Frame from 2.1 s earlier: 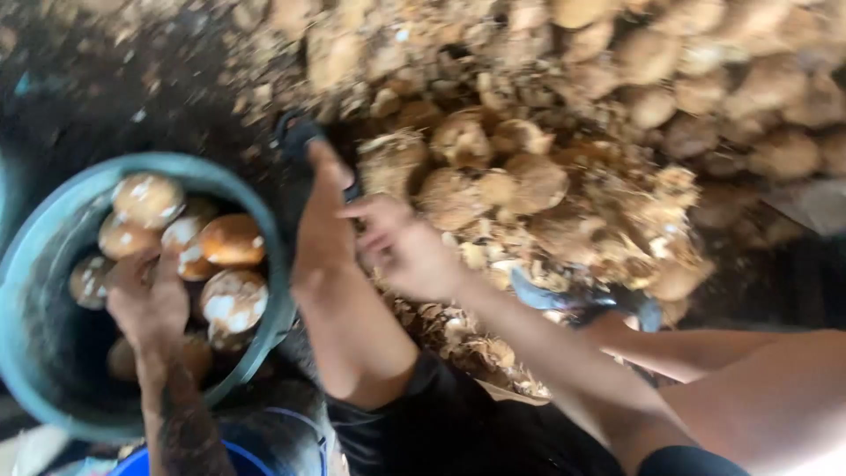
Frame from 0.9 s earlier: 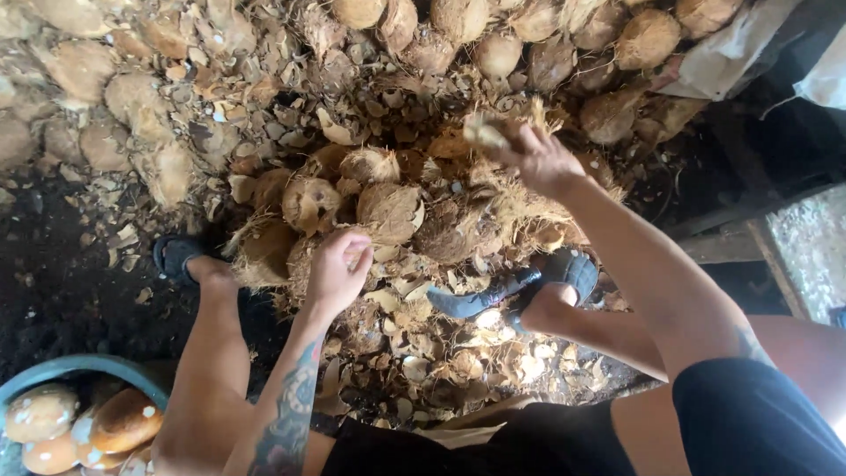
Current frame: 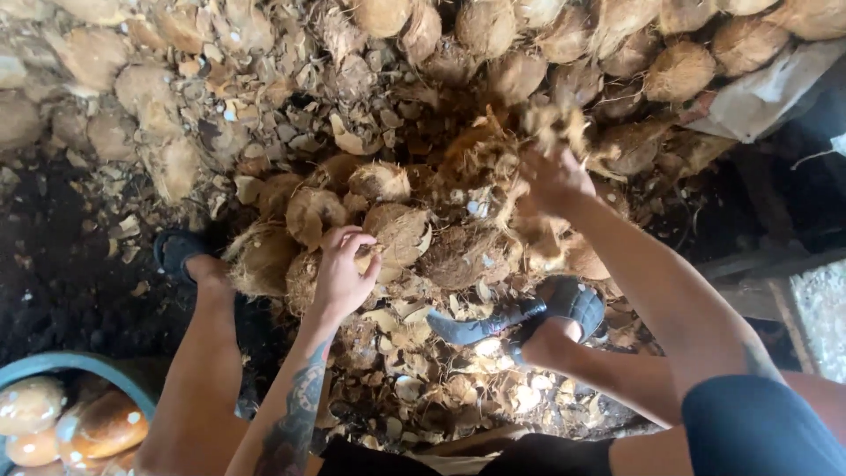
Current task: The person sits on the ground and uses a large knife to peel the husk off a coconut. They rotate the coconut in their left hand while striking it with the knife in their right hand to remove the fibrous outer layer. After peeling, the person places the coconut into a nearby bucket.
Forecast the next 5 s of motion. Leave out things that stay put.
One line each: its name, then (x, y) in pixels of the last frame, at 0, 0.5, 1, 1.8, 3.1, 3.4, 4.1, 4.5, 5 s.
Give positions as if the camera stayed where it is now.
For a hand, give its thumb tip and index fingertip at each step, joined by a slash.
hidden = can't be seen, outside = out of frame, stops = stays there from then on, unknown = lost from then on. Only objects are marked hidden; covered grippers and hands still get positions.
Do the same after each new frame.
brown coconut: (305, 280) (321, 288) (323, 296) (329, 384) (348, 370) (342, 367) (376, 364) (521, 414) (540, 397)
large curved knife: (481, 327) (481, 327) (481, 327) (481, 327) (445, 423) (417, 332) (458, 368) stops
strip of coconut husk: hidden hidden hidden hidden hidden hidden hidden (541, 344) (616, 415)
left hand: (376, 258)/(373, 241) (360, 302)/(344, 241) (349, 311)/(311, 257) (275, 367)/(333, 335) (320, 347)/(331, 328) (308, 351)/(326, 334) (339, 346)/(363, 332) (539, 410)/(534, 319) (523, 405)/(541, 329)
right hand: (528, 195)/(512, 170) (508, 277)/(503, 239) (500, 261)/(513, 229) (515, 335)/(504, 313) (426, 443)/(432, 441) (447, 380)/(452, 368) (459, 290)/(446, 283) (544, 311)/(536, 362) (695, 312)/(652, 373)

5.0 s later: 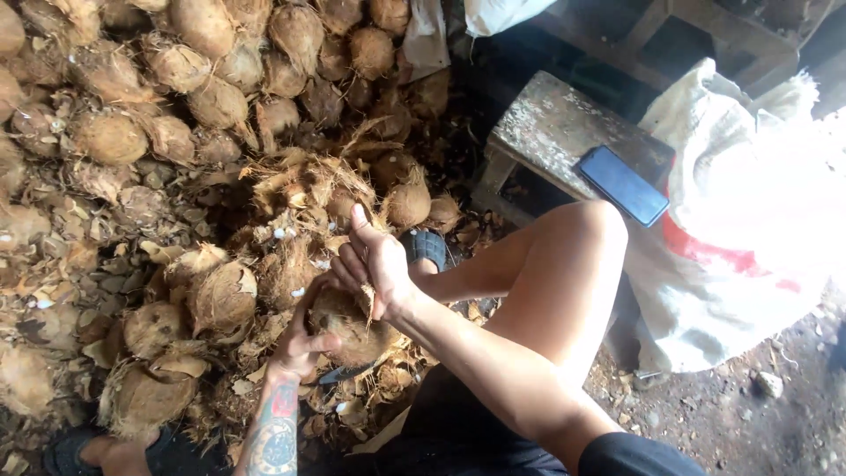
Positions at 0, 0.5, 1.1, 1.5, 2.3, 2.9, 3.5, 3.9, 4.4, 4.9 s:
brown coconut: (346, 325) (263, 375) (216, 448) (224, 445) (227, 457) (234, 442) (259, 426) (242, 443) (229, 445) (247, 441)
large curved knife: (338, 374) (338, 374) (338, 374) (338, 374) (303, 388) (313, 452) (298, 435) (280, 446) (221, 458) (298, 413)
strip of coconut husk: (362, 294) (327, 137) hidden hidden hidden hidden hidden hidden hidden hidden
left hand: (347, 341)/(345, 280) (207, 396)/(253, 351) (152, 459)/(192, 410) (156, 475)/(203, 420) outside/(213, 428) (181, 468)/(208, 430) (210, 437)/(224, 418) (189, 449)/(215, 423) (170, 470)/(203, 451) (202, 456)/(218, 426)
right hand: (357, 193)/(358, 249) (340, 126)/(345, 114) (331, 188)/(338, 173) (370, 308)/(341, 319) (325, 465)/(339, 462) outside (352, 461)/(352, 447) (331, 473)/(332, 451) outside (344, 448)/(354, 437)

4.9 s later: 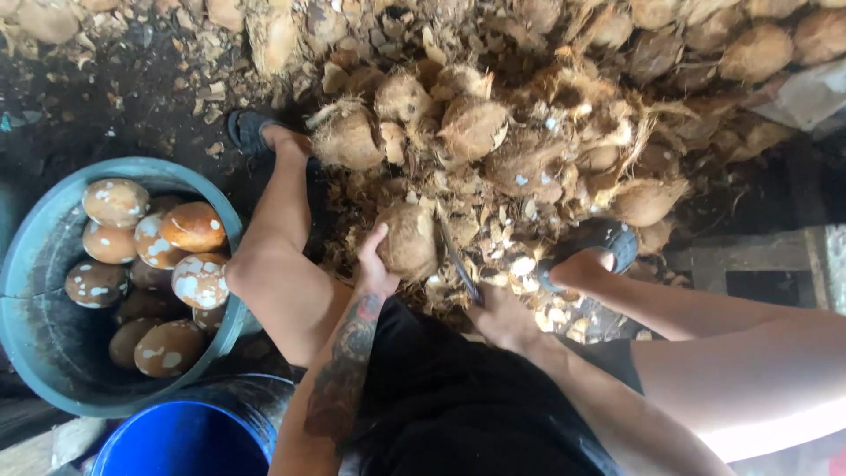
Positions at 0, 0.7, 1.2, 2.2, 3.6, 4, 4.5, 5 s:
brown coconut: (408, 239) (385, 236) (396, 235) (394, 234) (388, 223) (402, 229) (394, 226) (398, 222)
large curved knife: (456, 259) (480, 266) (501, 268) (571, 275) (484, 246) (459, 275) (593, 201) (445, 256)
left hand: (388, 218)/(393, 209) (337, 212)/(368, 206) (361, 205)/(385, 205) (354, 216)/(382, 205) (349, 212)/(371, 200) (389, 216)/(387, 208) (362, 218)/(378, 203) (371, 209)/(386, 210)
right hand: (470, 315)/(471, 314) (485, 312)/(486, 310) (466, 322)/(474, 314) (492, 330)/(499, 336) (491, 311)/(488, 305) (468, 315)/(469, 310) (504, 309)/(521, 304) (472, 323)/(474, 318)

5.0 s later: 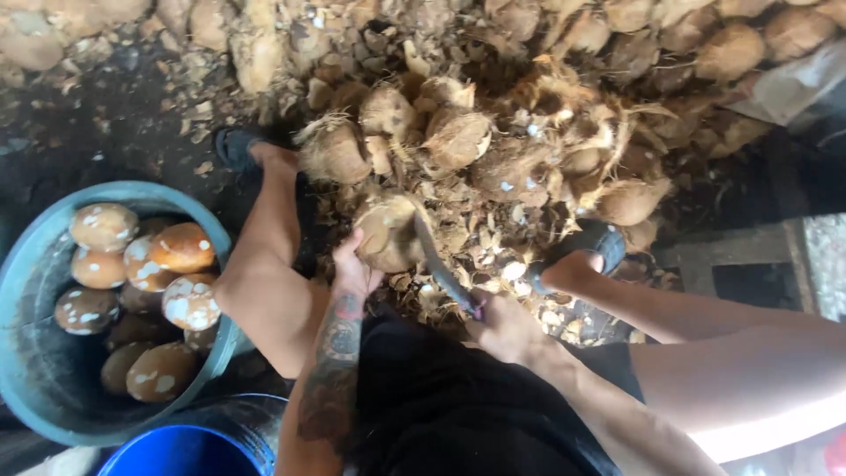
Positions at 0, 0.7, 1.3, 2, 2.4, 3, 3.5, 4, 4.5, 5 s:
brown coconut: (390, 233) (382, 236) (390, 228) (389, 242) (393, 255) (389, 254) (395, 250) (396, 239) (392, 248) (389, 239)
large curved knife: (438, 264) (724, 290) (435, 260) (730, 383) (454, 248) (472, 272) (478, 291) (486, 314) (510, 296) (437, 269)
right hand: (466, 330)/(468, 325) (492, 311)/(510, 305) (457, 338)/(452, 337) (500, 325)/(510, 322) (476, 315)/(474, 314) (479, 323)/(485, 315) (465, 322)/(471, 320) (473, 325)/(473, 319) (478, 361)/(476, 360) (463, 334)/(461, 336)

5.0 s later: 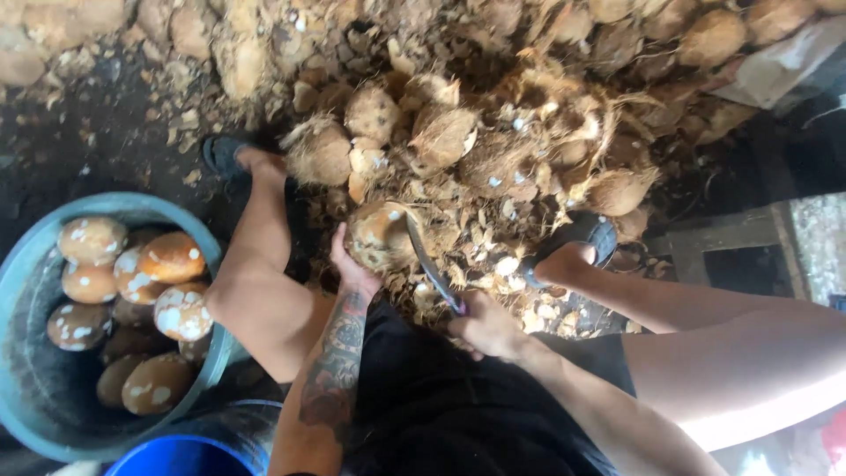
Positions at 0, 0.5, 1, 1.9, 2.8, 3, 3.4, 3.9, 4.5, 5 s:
brown coconut: (381, 237) (371, 231) (374, 224) (396, 248) (388, 232) (387, 232) (375, 221) (375, 241) (383, 240) (387, 237)
large curved knife: (428, 264) (640, 301) (497, 211) (570, 271) (443, 283) (434, 261) (482, 216) (466, 271) (530, 278) (646, 292)
left hand: (345, 220)/(369, 212) (327, 224)/(365, 208) (317, 220)/(360, 193) (370, 229)/(395, 224) (358, 217)/(373, 215) (356, 221)/(374, 217) (329, 217)/(364, 198) (330, 223)/(358, 211) (349, 219)/(369, 214) (359, 216)/(382, 211)
right hand: (457, 329)/(456, 330) (457, 329)/(470, 337) (483, 282)/(476, 281) (486, 331)/(493, 320) (450, 325)/(453, 323) (457, 320)/(454, 322) (450, 338)/(468, 322) (462, 304)/(463, 315) (456, 315)/(454, 324) (480, 320)/(484, 332)

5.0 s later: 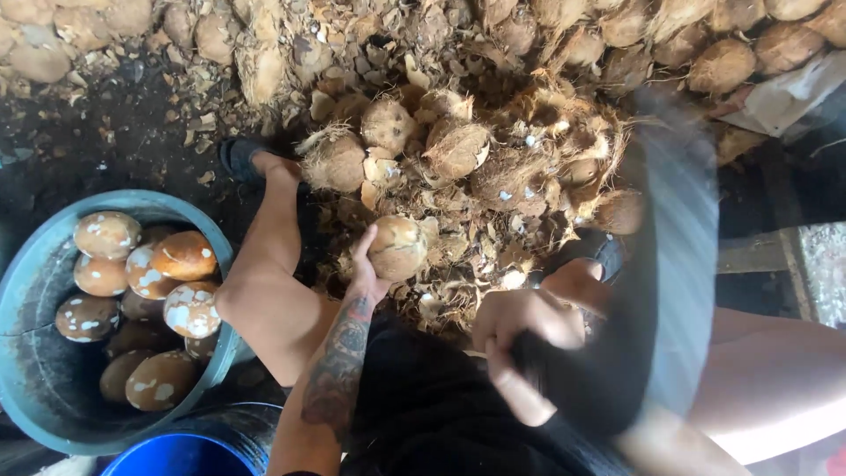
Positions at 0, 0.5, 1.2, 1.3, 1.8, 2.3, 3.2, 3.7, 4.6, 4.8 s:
large curved knife: (661, 311) (457, 254) (441, 264) (437, 256) (581, 231) (480, 255) (440, 283) (621, 368) (444, 267) (464, 272)
left hand: (370, 226)/(392, 223) (367, 225)/(392, 224) (375, 223)/(392, 216) (372, 223)/(391, 214) (371, 225)/(383, 225) (366, 231)/(383, 227) (362, 224)/(374, 226) (368, 229)/(367, 232) (381, 233)/(387, 229) (356, 229)/(378, 214)
right hand: (494, 333)/(498, 344) (444, 303)/(448, 310) (460, 337)/(462, 337) (450, 331)/(449, 330) (473, 305)/(482, 302) (481, 319)/(485, 317) (455, 311)/(459, 311) (463, 322)/(475, 320) (463, 325)/(466, 330) (460, 344)/(458, 348)

